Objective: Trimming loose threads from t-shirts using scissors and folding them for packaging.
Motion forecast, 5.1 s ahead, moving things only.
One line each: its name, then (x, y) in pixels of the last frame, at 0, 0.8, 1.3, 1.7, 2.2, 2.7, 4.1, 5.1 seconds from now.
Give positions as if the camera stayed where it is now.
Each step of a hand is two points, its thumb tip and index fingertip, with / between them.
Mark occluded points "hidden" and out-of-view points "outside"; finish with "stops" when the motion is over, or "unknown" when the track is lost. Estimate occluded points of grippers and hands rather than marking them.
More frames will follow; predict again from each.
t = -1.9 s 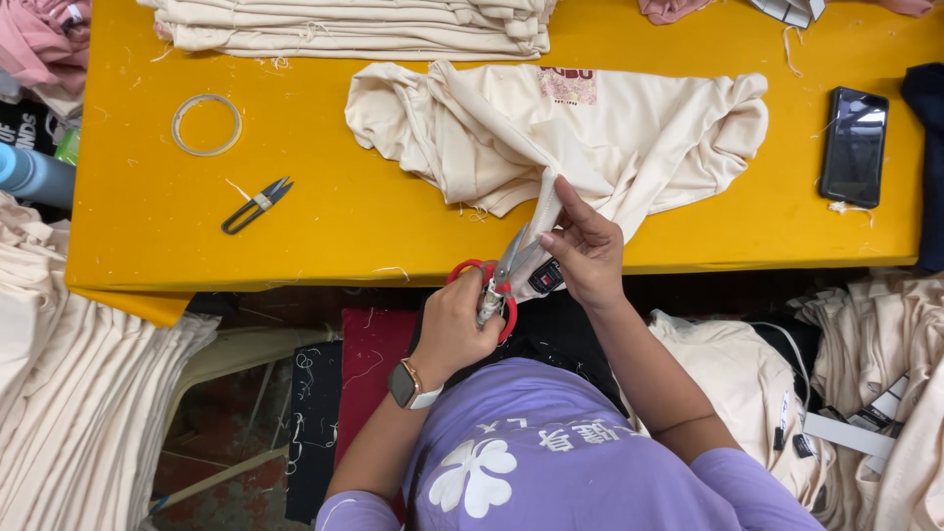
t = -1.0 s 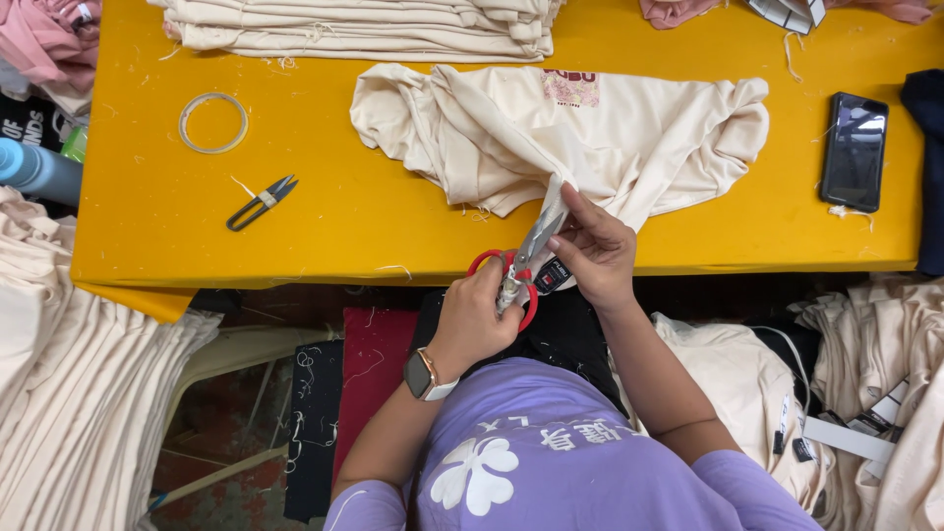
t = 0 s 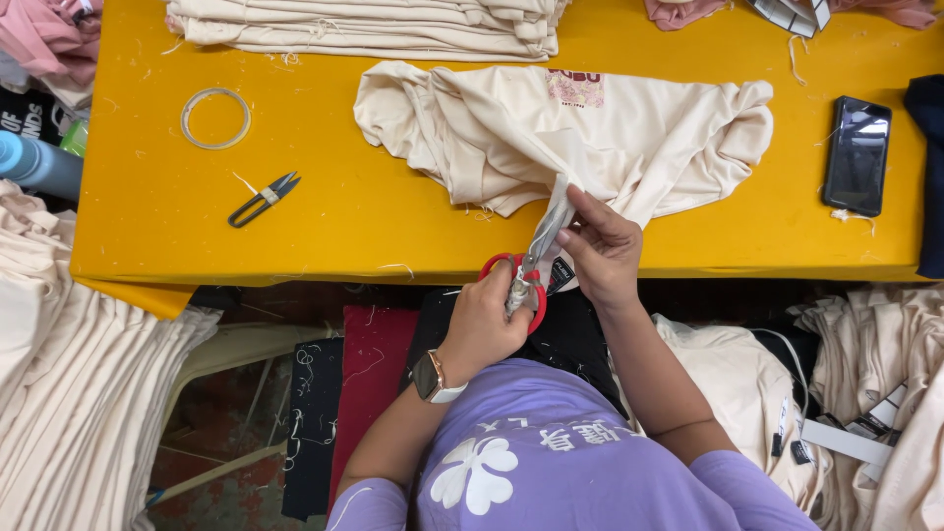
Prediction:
red-handled scissors: (527, 270) (527, 269) (528, 264) (490, 236) (458, 283) (441, 295) (466, 264) (527, 277)
cream t-shirt with red logo: (563, 142) (563, 142) (563, 142) (561, 143) (554, 156) (552, 162) (564, 160) (565, 157)
left hand: (523, 308)/(518, 285) (523, 303)/(522, 281) (525, 301)/(526, 276) (528, 257)/(509, 240) (488, 305)/(474, 292) (468, 322)/(456, 306) (488, 287)/(479, 267) (519, 312)/(519, 283)
right hand: (556, 236)/(578, 192) (560, 233)/(581, 189) (548, 241)/(574, 181) (547, 237)/(543, 190) (487, 188)/(472, 148) (458, 156)/(443, 117) (568, 195)/(581, 168) (570, 245)/(609, 182)

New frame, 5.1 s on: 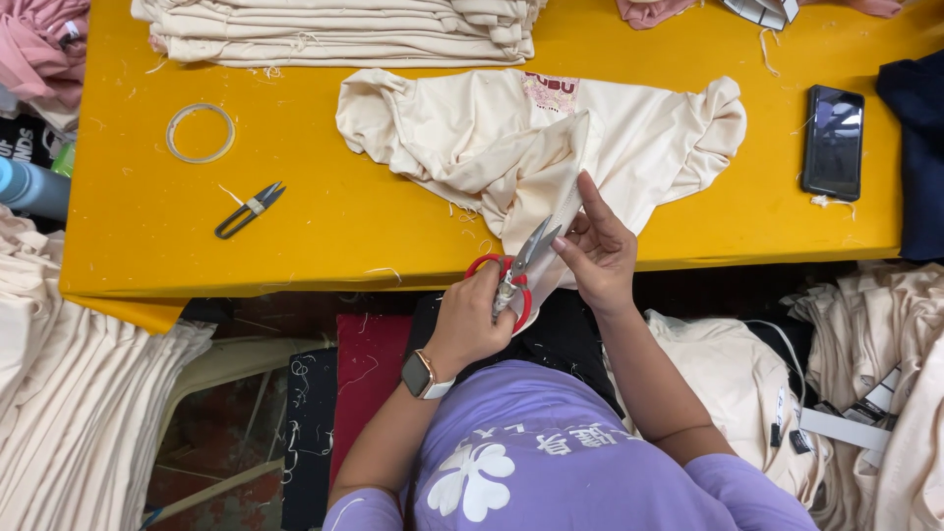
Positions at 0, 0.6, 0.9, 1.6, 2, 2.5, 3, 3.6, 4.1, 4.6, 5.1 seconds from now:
red-handled scissors: (513, 274) (519, 274) (523, 272) (528, 269) (533, 264) (534, 261) (525, 265) (535, 266) (535, 265) (535, 260) (534, 254)
left hand: (507, 309)/(505, 280) (508, 311)/(509, 281) (511, 309)/(514, 277) (518, 308)/(521, 278) (525, 304)/(525, 273) (530, 301)/(527, 266) (518, 307)/(520, 275) (526, 307)/(525, 276) (530, 304)/(528, 273) (530, 300)/(530, 268) (530, 291)/(533, 258)
right hand: (552, 240)/(586, 176) (555, 237)/(592, 175) (559, 236)/(592, 180) (570, 231)/(592, 190) (561, 239)/(588, 189) (555, 241)/(585, 189) (559, 228)/(581, 178) (566, 235)/(596, 174) (567, 230)/(594, 177) (558, 240)/(591, 178) (549, 246)/(581, 182)

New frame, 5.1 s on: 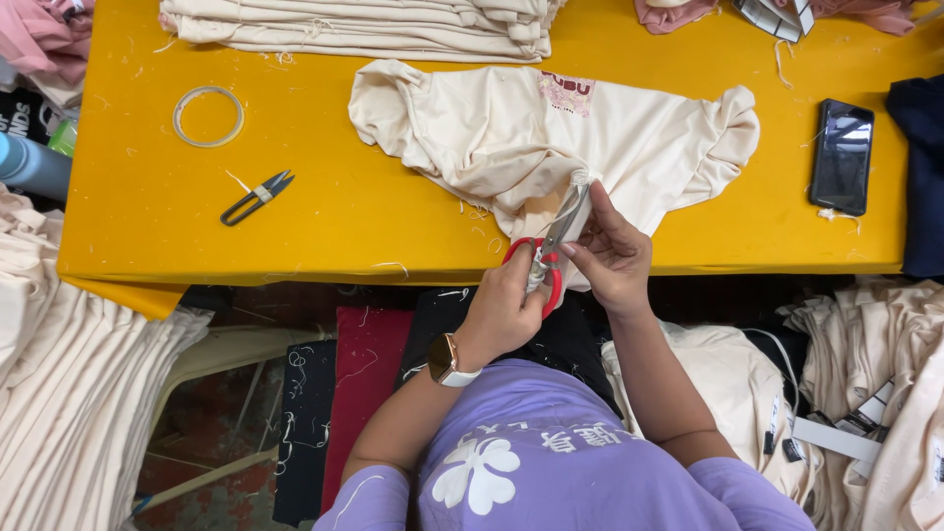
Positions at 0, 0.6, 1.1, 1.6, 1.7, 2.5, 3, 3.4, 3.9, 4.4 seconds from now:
red-handled scissors: (546, 254) (546, 246) (520, 240) (357, 69) (227, 78) (451, 208) (466, 245) (454, 224) (487, 244) (498, 277)
cream t-shirt with red logo: (556, 149) (552, 151) (554, 153) (556, 176) (542, 171) (600, 99) (586, 115) stops
left hand: (540, 291)/(544, 257) (543, 284)/(547, 254) (524, 275)/(533, 231) (365, 103)/(361, 63) (280, 86)/(267, 75) (496, 204)/(487, 184) (527, 232)/(516, 221) (508, 205)/(495, 197) (529, 260)/(517, 240) (487, 314)/(481, 296)
right hand: (561, 246)/(597, 183) (559, 246)/(583, 198) (565, 238)/(584, 195) (516, 339)/(556, 295) (545, 296)/(541, 282) (546, 206)/(519, 220) (570, 216)/(574, 213) (570, 219)/(577, 222) (542, 237)/(558, 210) (544, 238)/(567, 194)

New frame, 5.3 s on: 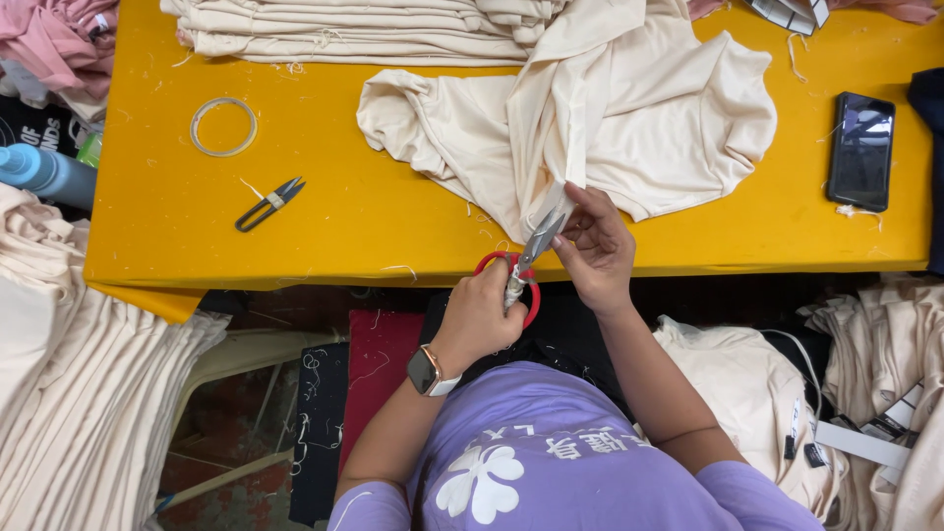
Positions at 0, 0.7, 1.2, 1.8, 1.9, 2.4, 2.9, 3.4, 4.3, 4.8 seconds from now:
red-handled scissors: (519, 271) (527, 265) (531, 263) (531, 265) (530, 268) (536, 268) (540, 267) (539, 268) stops
left hand: (513, 306)/(509, 288) (519, 300)/(521, 285) (523, 300)/(521, 285) (523, 303)/(520, 286) (523, 305)/(523, 290) (528, 306)/(526, 290) (533, 306)/(528, 288) (532, 309)/(528, 291) (529, 313)/(529, 298) (535, 310)/(535, 296)
right hand: (552, 235)/(572, 187) (558, 230)/(579, 184) (556, 235)/(577, 186) (562, 238)/(585, 191) (564, 232)/(583, 194) (566, 236)/(586, 193) (570, 236)/(590, 191) (567, 242)/(593, 189) (583, 234)/(594, 209) (580, 240)/(592, 207)

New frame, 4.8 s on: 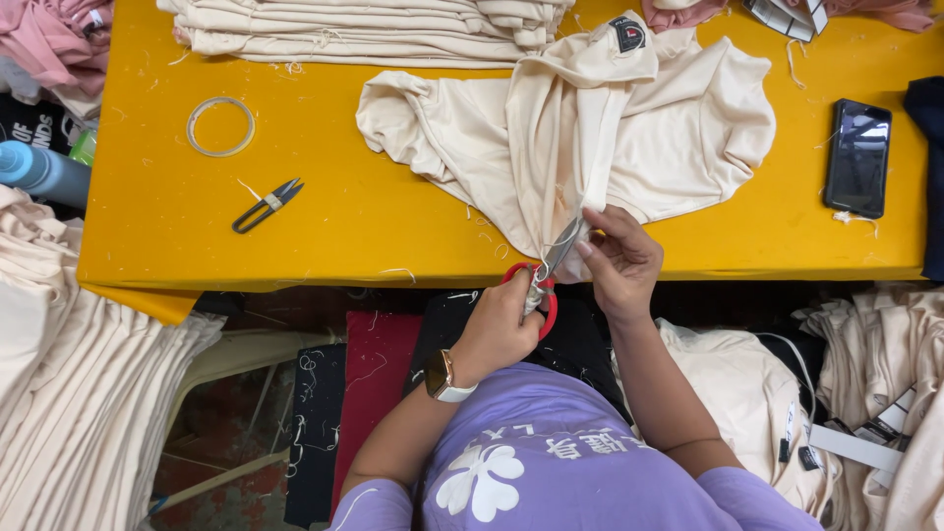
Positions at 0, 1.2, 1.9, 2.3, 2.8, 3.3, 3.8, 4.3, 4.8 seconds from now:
red-handled scissors: (540, 279) (542, 275) (545, 275) (547, 272) (499, 248) (473, 281) (524, 283) (536, 282) (544, 276)
left hand: (535, 313)/(535, 299) (535, 312)/(535, 298) (535, 312)/(535, 299) (538, 310)/(540, 296) (543, 268)/(525, 250) (514, 312)/(502, 288) (514, 316)/(510, 297) (527, 315)/(524, 296) (538, 309)/(532, 291)
right hand: (581, 243)/(593, 211) (581, 241)/(603, 202) (580, 244)/(606, 204) (574, 251)/(608, 198) (559, 276)/(569, 225) (580, 227)/(598, 176) (570, 248)/(604, 191) (572, 251)/(605, 202) (582, 247)/(611, 200)

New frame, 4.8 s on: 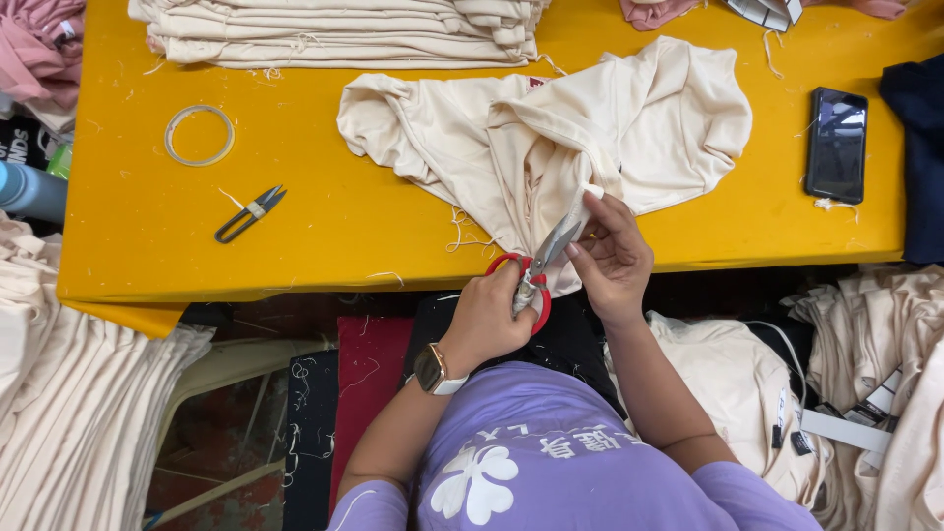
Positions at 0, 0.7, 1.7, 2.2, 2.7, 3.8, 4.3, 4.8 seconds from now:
red-handled scissors: (533, 274) (542, 271) (540, 276) (546, 271) (540, 282) (551, 277) (559, 276) (560, 273)
left hand: (527, 308)/(521, 289) (539, 307)/(534, 288) (537, 310)/(534, 295) (544, 308)/(543, 292) (532, 315)/(528, 301) (543, 309)/(544, 294) (551, 308)/(552, 293) (554, 310)/(550, 290)
right hand: (568, 244)/(595, 196) (567, 249)/(597, 198) (572, 247)/(595, 203) (573, 252)/(595, 212) (577, 255)/(602, 203) (595, 245)/(618, 210) (593, 251)/(622, 208) (587, 257)/(618, 207)

